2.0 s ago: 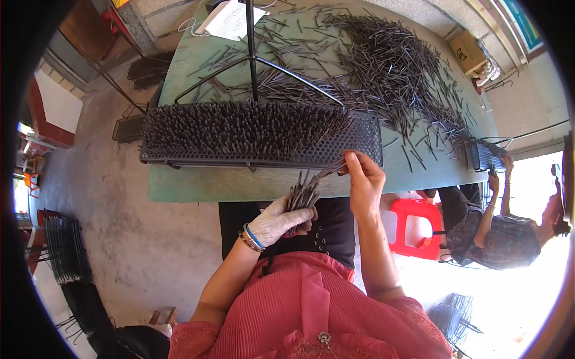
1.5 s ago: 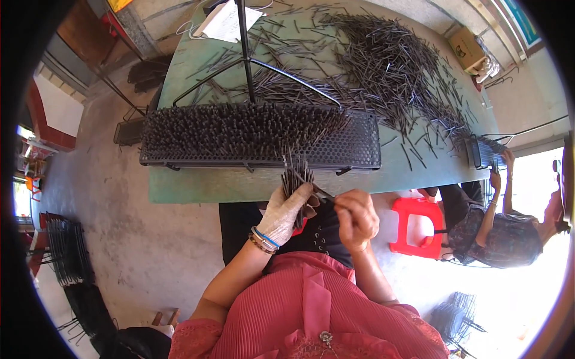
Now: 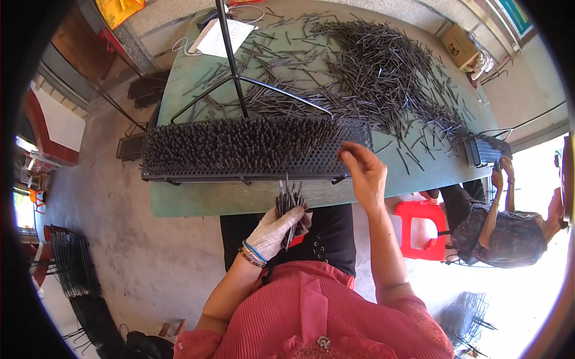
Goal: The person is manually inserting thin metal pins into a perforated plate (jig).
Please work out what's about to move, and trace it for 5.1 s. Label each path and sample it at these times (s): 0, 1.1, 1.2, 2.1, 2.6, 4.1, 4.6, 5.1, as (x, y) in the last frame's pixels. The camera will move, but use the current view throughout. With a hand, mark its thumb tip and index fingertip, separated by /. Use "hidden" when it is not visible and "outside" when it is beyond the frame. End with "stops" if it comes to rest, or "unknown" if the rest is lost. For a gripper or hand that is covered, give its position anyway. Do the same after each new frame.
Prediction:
bundle of thin metal pins: (289, 205) (307, 193) (306, 194) (308, 194) (308, 193) (304, 197) stops
small pinch of metal pins: (341, 156) (334, 132) (333, 132) (321, 138) (329, 138) (327, 135) (319, 139) (319, 138)
left hand: (299, 208)/(304, 209) (319, 200)/(321, 200) (317, 198)/(320, 199) (320, 202)/(322, 203) (319, 200)/(322, 197) (316, 205)/(318, 199) stops
right hand: (344, 155)/(342, 147) (337, 134)/(339, 124) (335, 135)/(337, 124) (324, 143)/(327, 131) (331, 143)/(332, 134) (331, 136)/(333, 129) (318, 142)/(319, 134) (321, 141)/(321, 134)

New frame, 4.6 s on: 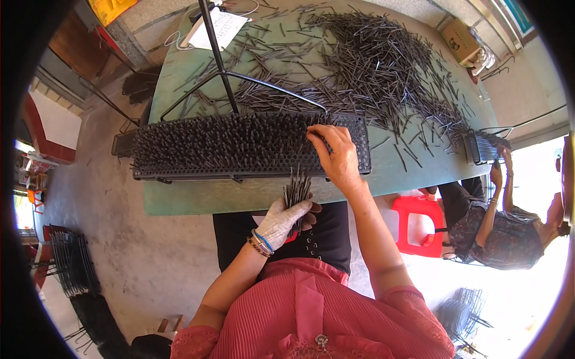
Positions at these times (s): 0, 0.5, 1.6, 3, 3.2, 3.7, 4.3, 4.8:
small pinch of metal pins: hidden hidden hidden (308, 179) (314, 166) (316, 140) (309, 147) hidden
right hand: (311, 138)/(312, 130) (315, 137)/(314, 130) (312, 142)/(316, 134) (315, 166)/(312, 162) (324, 155)/(321, 151) (323, 139)/(321, 132) (311, 150)/(312, 141) (306, 150)/(309, 141)

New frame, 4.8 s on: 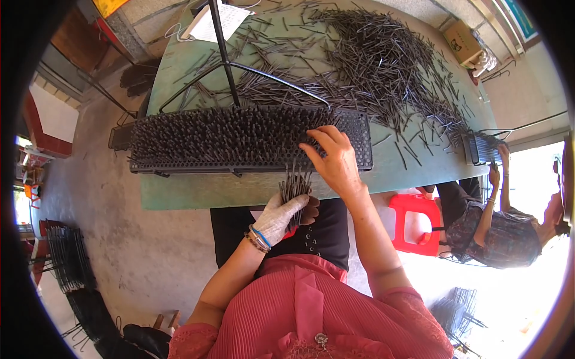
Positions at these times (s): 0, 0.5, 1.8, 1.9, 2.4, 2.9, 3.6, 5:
bundle of thin metal pins: (295, 189) (293, 190) (291, 193) (292, 192) (290, 191) (290, 192) (292, 192) (283, 189)
small pinch of metal pins: hidden (305, 178) (304, 145) (304, 145) (306, 142) (299, 143) hidden hidden
left hand: (305, 196)/(310, 197) (305, 197)/(311, 195) (302, 200)/(306, 197) (302, 200)/(306, 197) (300, 200)/(304, 195) (301, 200)/(305, 198) (301, 201)/(307, 200) (295, 194)/(300, 191)
right hand: (307, 145)/(311, 136) (307, 174)/(308, 172) (317, 134)/(313, 126) (317, 133)/(312, 125) (319, 135)/(315, 128) (306, 148)/(303, 137) (304, 151)/(304, 138) (301, 165)/(303, 157)

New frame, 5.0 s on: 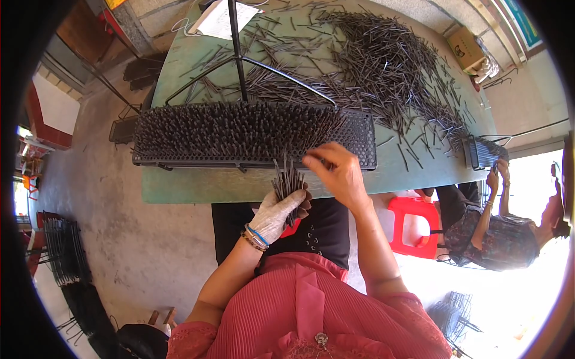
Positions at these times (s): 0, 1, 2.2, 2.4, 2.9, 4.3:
bundle of thin metal pins: (288, 186) (284, 187) (285, 188) (286, 189) (284, 192) (285, 203)
small pinch of metal pins: (314, 159) (304, 136) (292, 143) (290, 138) (293, 138) hidden
left hand: (301, 191)/(305, 189) (296, 193)/(300, 191) (296, 194)/(300, 190) (298, 197)/(301, 193) (293, 199)/(297, 194) (296, 211)/(301, 203)
right hand: (308, 162)/(311, 154) (312, 135)/(310, 126) (295, 150)/(293, 137) (295, 146)/(292, 133) (297, 144)/(295, 132) (313, 136)/(314, 129)

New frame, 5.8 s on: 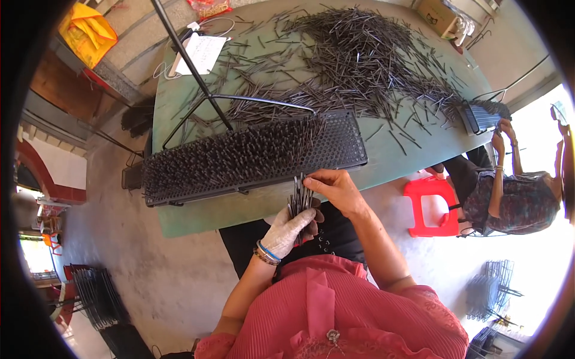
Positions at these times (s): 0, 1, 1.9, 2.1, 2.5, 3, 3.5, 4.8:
bundle of thin metal pins: (300, 203) (322, 186) (324, 184) (325, 182) (324, 182) (324, 183) (325, 180) (312, 194)
small pinch of metal pins: (305, 189) (339, 175) (327, 107) (326, 106) (321, 110) (323, 110) hidden hidden
left hand: (311, 210)/(316, 207) (332, 192)/(334, 193) (334, 190)/(339, 185) (333, 189)/(339, 186) (333, 190)/(338, 186) (334, 191)/(338, 186) (335, 188)/(340, 186) (321, 201)/(324, 204)
right hand: (306, 182)/(304, 180) (347, 158)/(338, 159) (335, 106)/(333, 102) (333, 109)/(332, 103) (326, 117)/(324, 105) (328, 118)/(328, 106) (328, 115)/(326, 102) (356, 144)/(354, 138)

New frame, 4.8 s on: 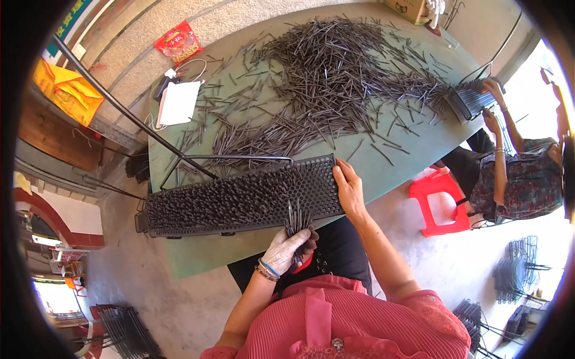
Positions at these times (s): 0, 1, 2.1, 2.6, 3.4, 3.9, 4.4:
bundle of thin metal pins: (297, 224) (312, 216) (303, 212) stops
small pinch of metal pins: hidden (328, 208) (321, 157) (323, 158) (321, 163) hidden hidden
left hand: (307, 231)/(311, 232) (320, 219)/(328, 223) (315, 218)/(321, 217) stops
right hand: (335, 167)/(334, 159) (331, 202)/(327, 198) (330, 148)/(326, 144) (331, 150)/(329, 144) (326, 160)/(324, 153) (325, 165)/(324, 156) (323, 166)/(322, 157)

